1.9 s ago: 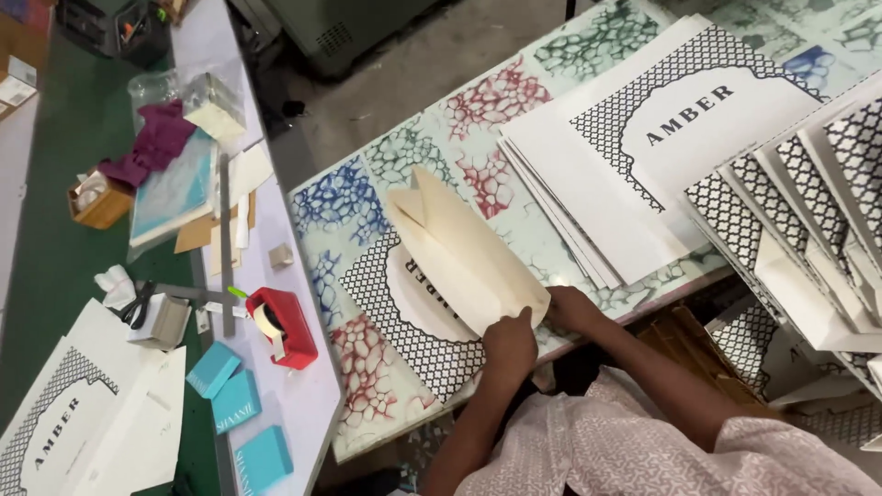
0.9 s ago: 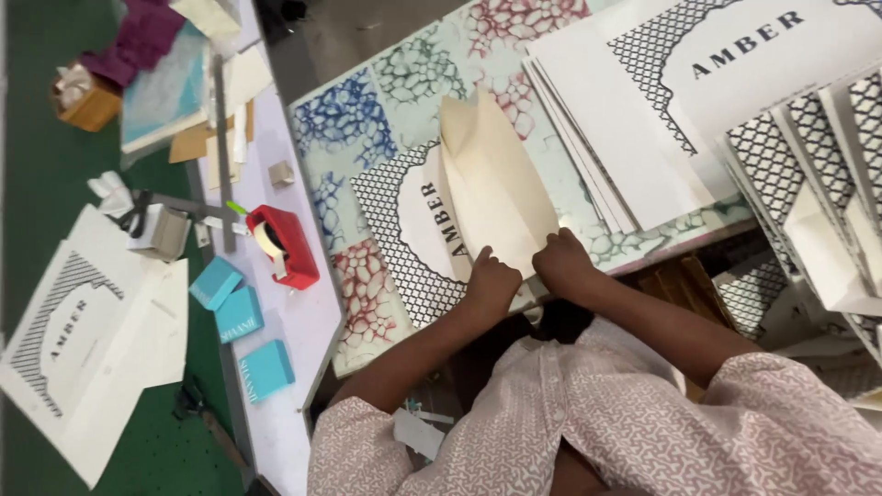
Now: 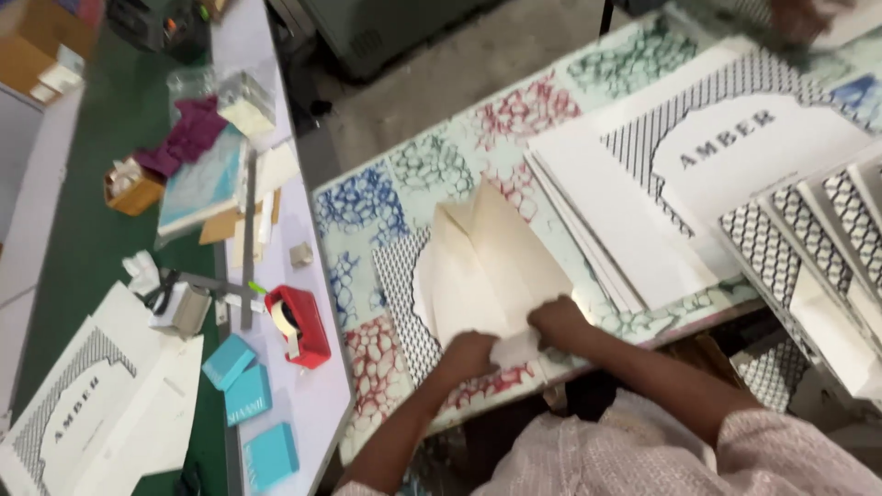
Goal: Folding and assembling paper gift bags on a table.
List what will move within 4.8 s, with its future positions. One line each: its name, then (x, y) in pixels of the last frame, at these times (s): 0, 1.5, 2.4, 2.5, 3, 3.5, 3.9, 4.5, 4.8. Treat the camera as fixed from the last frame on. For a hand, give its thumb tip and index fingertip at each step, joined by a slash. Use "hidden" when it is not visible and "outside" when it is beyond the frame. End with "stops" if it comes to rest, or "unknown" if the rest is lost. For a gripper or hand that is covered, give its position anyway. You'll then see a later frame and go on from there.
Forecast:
white AMBER paper bag with black lattice print: (471, 287) (475, 315) (499, 340) (496, 345) (503, 337) (521, 345) (528, 348) (521, 357) (518, 360)
left hand: (497, 373)/(499, 349) (458, 288)/(461, 264) (473, 250)/(481, 226) (481, 262)/(482, 232) (482, 248)/(485, 250) (522, 306)/(487, 272) (528, 298)/(502, 268) (525, 306)/(510, 276) (522, 311)/(513, 281)
right hand: (545, 350)/(536, 327) (496, 362)/(480, 334) (501, 256)/(502, 253) (503, 255)/(503, 251) (517, 256)/(531, 246) (522, 283)/(518, 253) (525, 283)/(510, 261) (526, 310)/(518, 279) (532, 289)/(529, 261)

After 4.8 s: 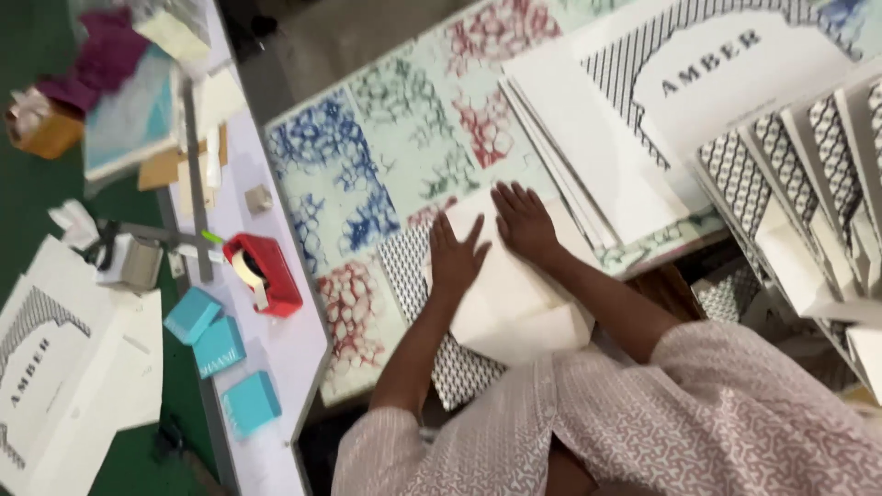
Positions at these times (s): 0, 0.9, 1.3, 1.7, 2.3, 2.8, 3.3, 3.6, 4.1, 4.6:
white AMBER paper bag with black lattice print: (485, 289) (468, 235) (455, 237) (447, 270) (450, 280) (448, 287) (441, 303) (450, 304) (456, 305) (456, 300)
left hand: (489, 241)/(479, 211) (390, 241)/(389, 258) (377, 235)/(382, 245) (403, 222)/(370, 212) (435, 224)/(421, 192) (437, 225)/(423, 201) (443, 235)/(420, 212) (466, 242)/(436, 219) (457, 242)/(452, 228) (458, 238)/(437, 215)
right hand: (499, 218)/(495, 189) (506, 289)/(496, 257) (514, 252)/(502, 229) (490, 272)/(494, 250) (480, 291)/(478, 256) (532, 269)/(530, 249) (476, 313)/(468, 269) (445, 237)/(437, 231) (413, 193)/(415, 202) (503, 294)/(491, 270)

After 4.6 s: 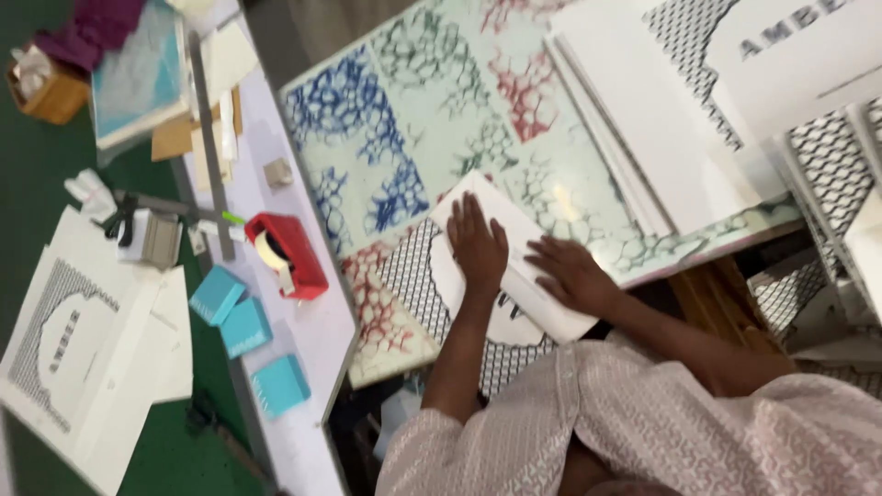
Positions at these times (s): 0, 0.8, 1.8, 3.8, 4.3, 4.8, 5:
white AMBER paper bag with black lattice print: (786, 66) (786, 66) (786, 66) (786, 66) (786, 66) (786, 66) (805, 77)
left hand: (493, 221)/(471, 196) (485, 204)/(450, 189) (495, 204)/(449, 188) (523, 278)/(519, 263) (524, 278)/(519, 261) (443, 273)/(476, 239) (424, 273)/(476, 242)

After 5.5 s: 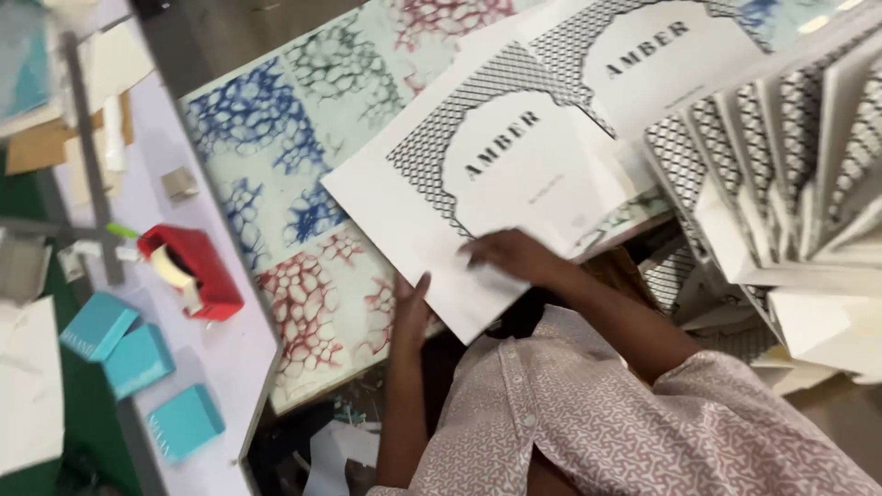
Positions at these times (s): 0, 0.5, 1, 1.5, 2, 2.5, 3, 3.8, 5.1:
white AMBER paper bag with black lattice print: (513, 179) (459, 255) (525, 316) (545, 320) (462, 374) (524, 489) (352, 483) outside hidden
left hand: (425, 274)/(418, 256) (355, 296)/(309, 274) (374, 252)/(344, 225) (365, 261)/(332, 238) (367, 313)/(373, 314) (398, 384)/(338, 331) (397, 359)/(364, 339) (458, 359)/(422, 330) (401, 305)/(369, 289)
right hand: (482, 239)/(477, 238) (548, 206)/(551, 196) (619, 191)/(616, 183) (604, 186)/(598, 177) (480, 284)/(478, 263) (475, 229)/(510, 198) (434, 320)/(449, 284) (648, 440)/(604, 391) (494, 267)/(515, 271)

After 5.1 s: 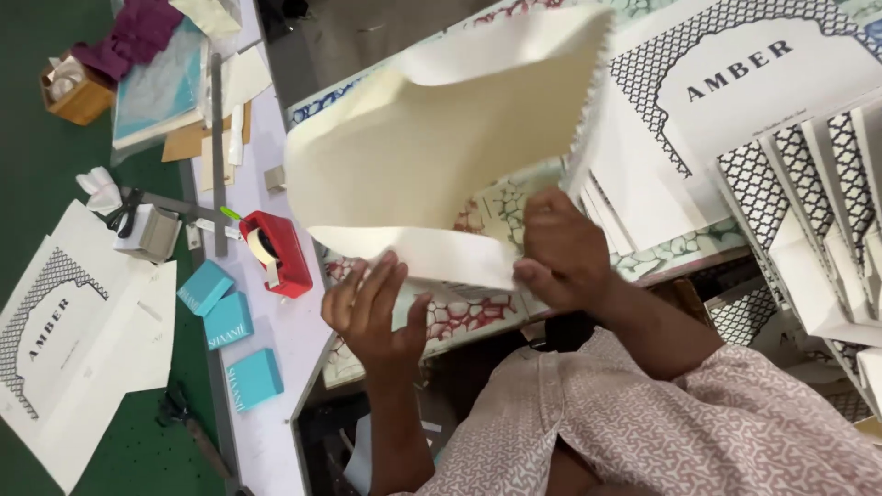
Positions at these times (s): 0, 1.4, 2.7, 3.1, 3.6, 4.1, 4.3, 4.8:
white AMBER paper bag with black lattice print: (448, 165) (380, 231) (445, 291) (437, 158) (460, 234) (462, 247) (467, 259) (473, 266)
left hand: (430, 287)/(405, 269) (515, 341)/(474, 335) (340, 365)/(260, 410) (371, 331)/(355, 312) (395, 329)/(366, 312) (417, 312)/(372, 305) (417, 306)/(367, 300) (398, 264)/(350, 258)
right hand: (515, 251)/(535, 263) (466, 395)/(463, 306) (572, 262)/(539, 249) (614, 231)/(588, 200) (585, 280)/(568, 256) (539, 260)/(542, 224) (548, 265)/(551, 239) (515, 204)/(529, 167)

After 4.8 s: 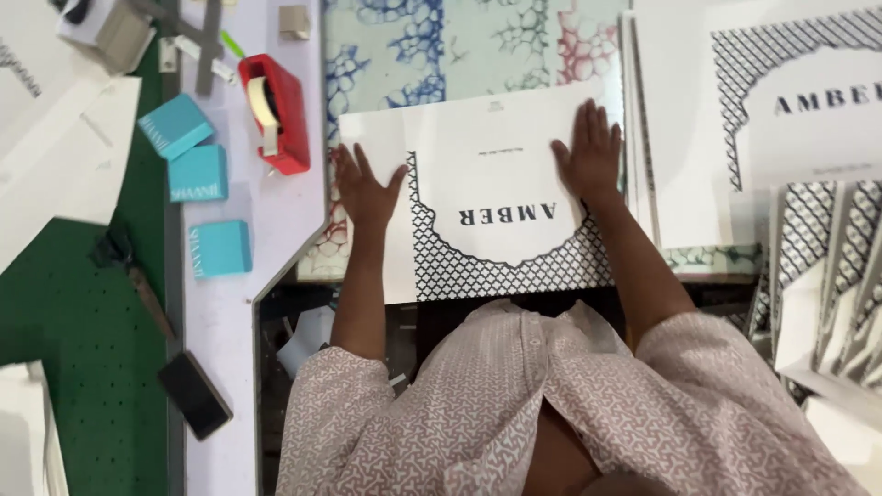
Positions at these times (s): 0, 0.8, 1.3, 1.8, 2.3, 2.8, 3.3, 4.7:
white AMBER paper bag with black lattice print: (485, 193) (476, 204) (485, 176) (454, 178) (474, 136) (463, 136) (488, 139) (483, 195)
left hand: (404, 164)/(353, 139) (334, 293)/(350, 288) (398, 207)/(370, 192) (404, 201)/(377, 184) (436, 99)/(404, 67) (385, 204)/(352, 198) (396, 173)/(369, 155) (492, 213)/(464, 135)
right hand: (554, 140)/(587, 102) (599, 274)/(591, 275) (574, 184)/(592, 157) (517, 211)/(518, 175) (500, 207)/(515, 168) (522, 200)/(543, 168) (579, 212)/(577, 208) (560, 167)/(554, 165)

